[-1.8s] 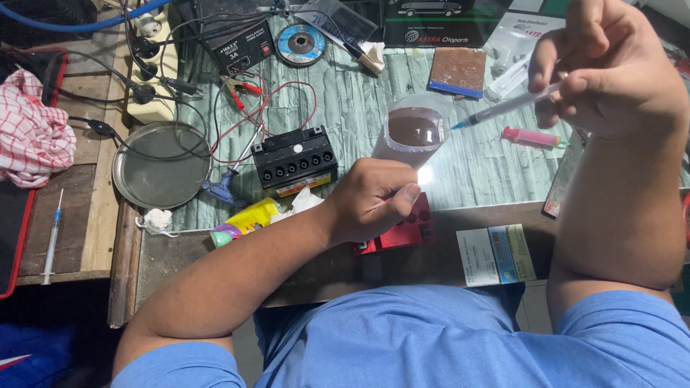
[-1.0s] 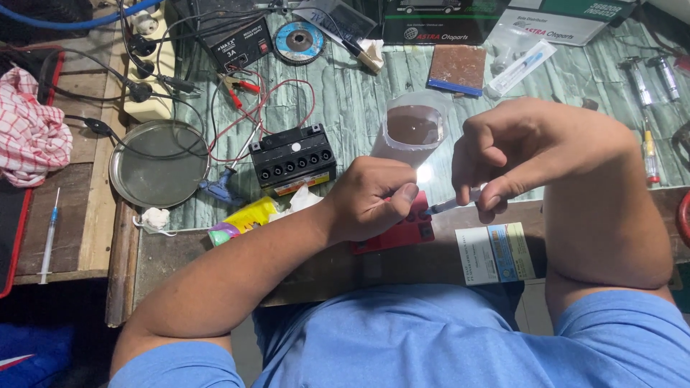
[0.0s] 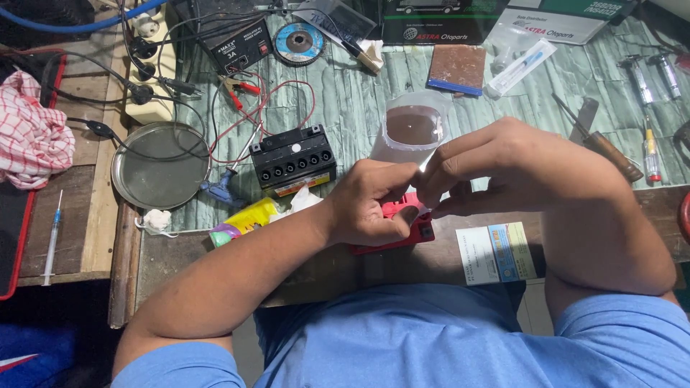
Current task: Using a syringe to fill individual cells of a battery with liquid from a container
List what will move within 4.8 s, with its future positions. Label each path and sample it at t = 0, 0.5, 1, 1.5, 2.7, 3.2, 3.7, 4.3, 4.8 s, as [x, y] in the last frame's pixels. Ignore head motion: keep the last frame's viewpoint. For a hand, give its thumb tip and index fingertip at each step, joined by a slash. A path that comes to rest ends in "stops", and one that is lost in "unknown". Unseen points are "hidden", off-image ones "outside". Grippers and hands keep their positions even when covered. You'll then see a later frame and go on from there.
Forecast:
left hand: [403, 217]/[397, 202] [427, 207]/[430, 202] [422, 206]/[439, 188] [423, 205]/[438, 194] [422, 213]/[417, 202] [426, 221]/[420, 205] [430, 228]/[405, 213] [427, 209]/[422, 208] [427, 212]/[425, 208]
right hand: [438, 217]/[429, 205] [451, 209]/[441, 205] [459, 209]/[441, 202] [460, 208]/[445, 205] [444, 218]/[434, 210] [439, 224]/[419, 218] [439, 221]/[417, 210] [440, 210]/[417, 202] [450, 192]/[443, 196]

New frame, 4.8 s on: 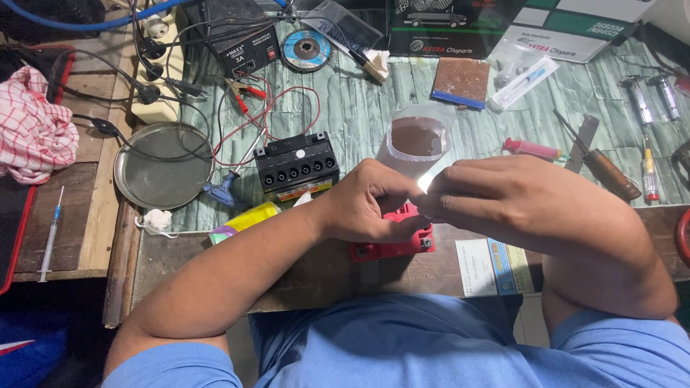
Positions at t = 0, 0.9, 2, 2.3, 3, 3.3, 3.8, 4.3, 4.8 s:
clear syringe with blue needle hub: [420, 210] [424, 211] [427, 212] [432, 215] [427, 216] [440, 207] [561, 119] [542, 83] [524, 82]
left hand: [429, 223]/[427, 220] [427, 222]/[431, 216] [429, 223]/[429, 217] [432, 225]/[426, 223] [398, 224]/[428, 182] [403, 220]/[427, 182] [400, 215]/[425, 166] [404, 232]/[406, 209] [407, 242]/[404, 229]
right hand: [453, 204]/[445, 208] [462, 208]/[441, 206] [463, 204]/[440, 201] [452, 226]/[428, 198] [428, 228]/[415, 222] [448, 218]/[435, 208] [579, 143]/[608, 75] [642, 43]/[553, 92] [593, 50]/[541, 85]

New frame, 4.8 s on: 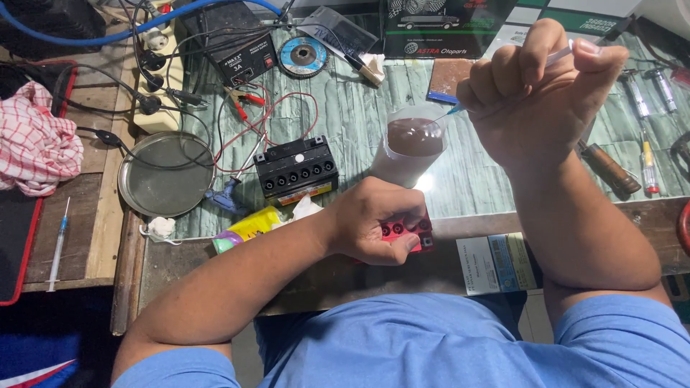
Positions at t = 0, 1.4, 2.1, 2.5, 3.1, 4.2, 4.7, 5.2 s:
clear syringe with blue needle hub: [515, 80] [496, 92] [519, 129] [456, 208] hidden [413, 219] [417, 216] [427, 217]
left hand: [408, 241]/[404, 228] [410, 237]/[399, 228] [395, 212]/[389, 214] [395, 209]/[387, 211] [396, 199]/[396, 217] [409, 210]/[426, 209] [412, 213]/[432, 217] [427, 219]/[438, 217]
right hand: [580, 46]/[533, 82] [534, 66]/[525, 73] [596, 96]/[578, 124] [488, 198]/[500, 206] [451, 207]/[468, 222] [436, 236]/[414, 218] [435, 234]/[413, 218] [439, 223]/[416, 210]

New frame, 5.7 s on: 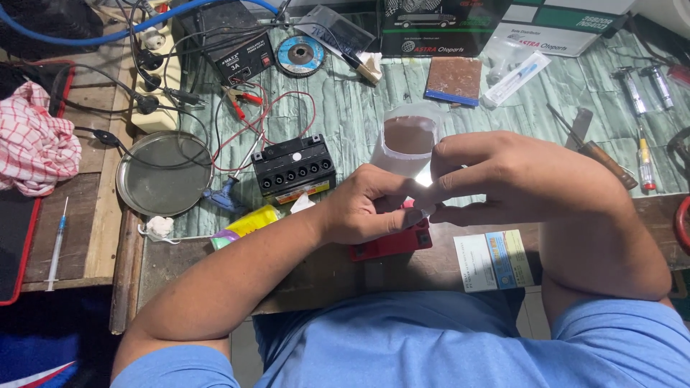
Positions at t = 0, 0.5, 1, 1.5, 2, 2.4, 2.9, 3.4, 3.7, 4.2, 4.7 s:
left hand: [416, 213]/[431, 213] [412, 215]/[422, 205] [417, 218]/[416, 205] [418, 220]/[416, 206] [422, 219]/[422, 205] [420, 220]/[418, 209] [422, 216]/[417, 205] [423, 218]/[417, 207] [425, 216]/[418, 210] [423, 218]/[421, 209] [423, 212]/[425, 203]
right hand: [435, 219]/[419, 208] [432, 209]/[426, 202] [436, 203]/[425, 199] [442, 213]/[416, 209] [441, 210]/[433, 205] [441, 210]/[435, 207] [453, 196]/[436, 195] [455, 202]/[438, 191] [460, 193]/[439, 191] [458, 195]/[433, 189] [451, 205]/[424, 190]

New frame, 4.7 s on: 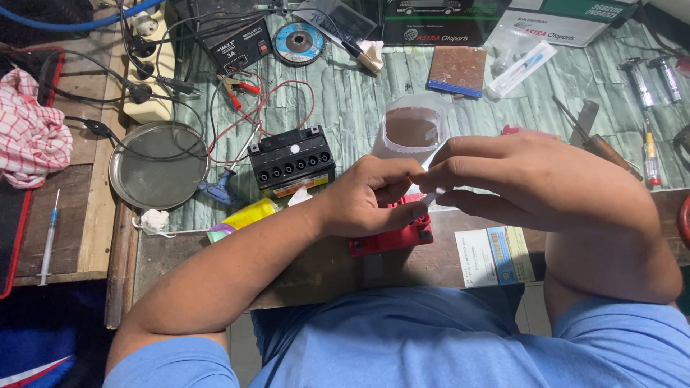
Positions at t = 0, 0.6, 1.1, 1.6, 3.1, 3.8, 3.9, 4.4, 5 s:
clear syringe with blue needle hub: [430, 198] [421, 210] [495, 127] [494, 52] [469, 72] [467, 162] [441, 193] [420, 209] [418, 218]
left hand: [427, 208]/[428, 199] [427, 212]/[418, 211] [405, 179]/[374, 195] [413, 191]/[379, 203] [423, 201]/[377, 207] [408, 182]/[377, 200] [409, 180]/[376, 198] [391, 176]/[376, 195] [387, 177]/[376, 196]
right hand: [456, 201]/[428, 185] [435, 213]/[433, 200] [490, 137]/[480, 123] [486, 54]/outside [469, 56]/[476, 25] [476, 160]/[473, 142] [457, 197]/[440, 189] [442, 208]/[421, 209] [443, 228]/[413, 223]

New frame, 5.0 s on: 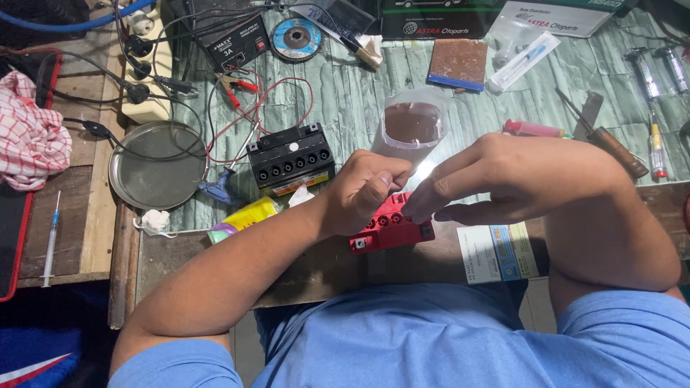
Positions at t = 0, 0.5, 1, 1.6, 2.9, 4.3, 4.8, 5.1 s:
clear syringe with blue needle hub: [418, 214] [405, 205] [425, 210] [421, 213] [429, 203] stops
left hand: [385, 174]/[376, 193] [392, 174]/[379, 197] [391, 174]/[380, 196] [407, 213]/[433, 198] [430, 218]/[431, 205] [428, 221]/[420, 205] stops
right hand: [444, 224]/[413, 220] [440, 214]/[398, 209] [433, 221]/[423, 216] [440, 238]/[414, 219] [447, 218]/[431, 203] [442, 209]/[444, 200] [448, 205]/[441, 190] [449, 205]/[434, 191]

